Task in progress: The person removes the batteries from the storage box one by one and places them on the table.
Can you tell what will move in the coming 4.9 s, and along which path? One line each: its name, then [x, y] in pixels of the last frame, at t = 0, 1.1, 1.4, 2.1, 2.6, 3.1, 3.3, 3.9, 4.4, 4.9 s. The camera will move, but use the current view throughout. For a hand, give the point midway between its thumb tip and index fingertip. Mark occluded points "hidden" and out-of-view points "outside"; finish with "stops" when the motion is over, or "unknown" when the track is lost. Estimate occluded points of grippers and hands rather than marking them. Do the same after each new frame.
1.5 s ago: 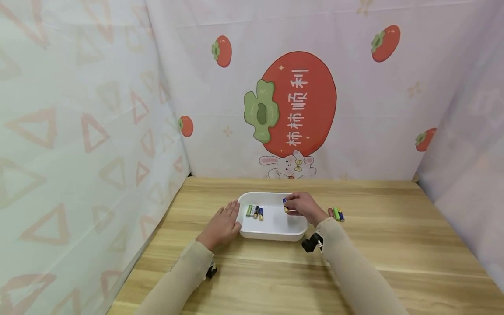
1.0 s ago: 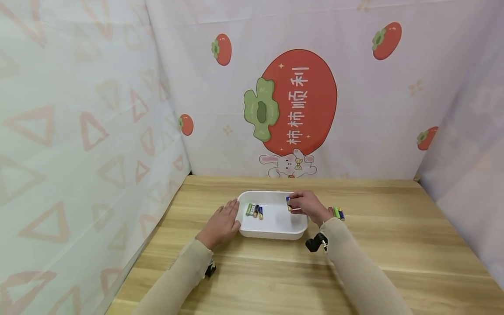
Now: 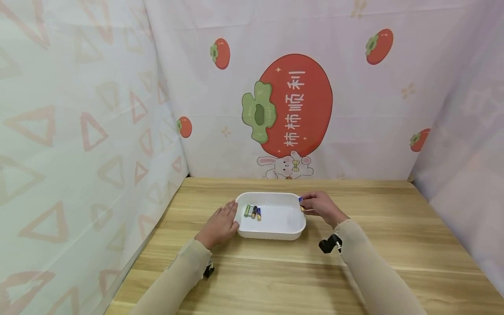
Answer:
blue and gold battery: [302, 204] [320, 206] [324, 207] [334, 207] [340, 207] [343, 210] stops
right hand: [301, 202] [321, 204] [325, 205] [335, 206] [341, 206] [343, 209] stops

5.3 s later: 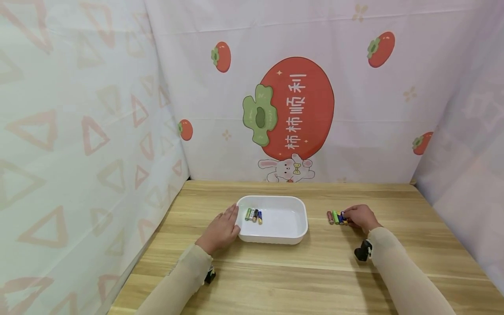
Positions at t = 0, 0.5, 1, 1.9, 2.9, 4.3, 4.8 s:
right hand: [346, 216] [347, 215] [347, 213] [320, 202] [296, 203] [267, 210] [264, 211]

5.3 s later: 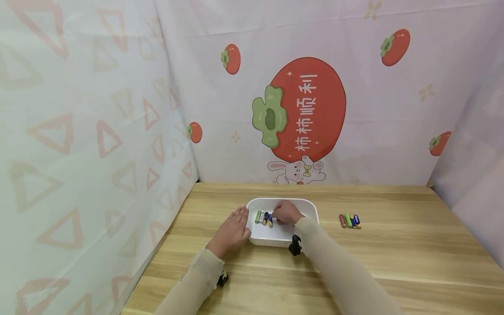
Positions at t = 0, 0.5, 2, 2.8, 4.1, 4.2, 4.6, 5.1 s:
blue and gold battery: [270, 220] [269, 220] [270, 218] [271, 213] [276, 213] [277, 213] [281, 213] [286, 212]
right hand: [273, 217] [269, 217] [268, 216] [270, 212] [275, 210] [276, 210] [280, 211] [284, 209]

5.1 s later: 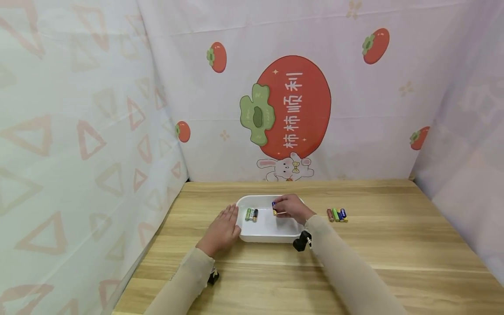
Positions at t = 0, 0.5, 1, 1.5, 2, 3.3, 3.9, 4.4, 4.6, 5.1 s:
blue and gold battery: [275, 208] [280, 207] [286, 205] [292, 203] [299, 204] [322, 206] [333, 205] [341, 207] [344, 207] [348, 210]
right hand: [273, 206] [280, 203] [286, 202] [292, 199] [299, 200] [322, 203] [334, 201] [341, 203] [345, 204] [349, 208]

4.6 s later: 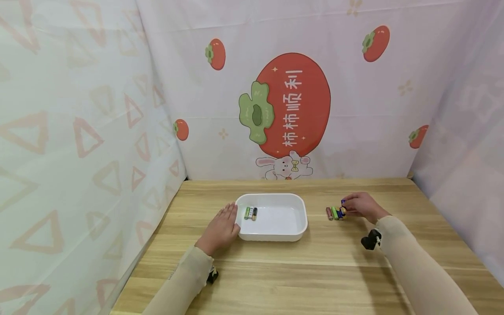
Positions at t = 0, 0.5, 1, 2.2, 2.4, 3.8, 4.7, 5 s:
right hand: [344, 202] [348, 206] [350, 208] [349, 210] [349, 210] [337, 198] [308, 193] [298, 194]

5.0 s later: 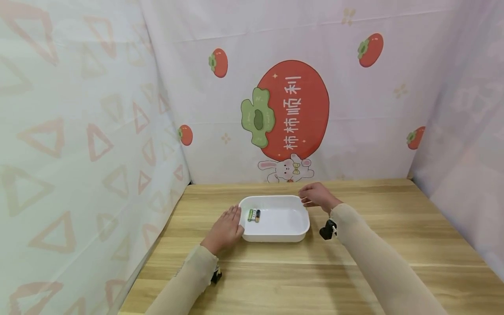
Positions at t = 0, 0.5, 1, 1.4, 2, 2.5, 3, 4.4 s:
right hand: [299, 194] [287, 198] [278, 201] [273, 204] [267, 209] [263, 213] [259, 216] [257, 218]

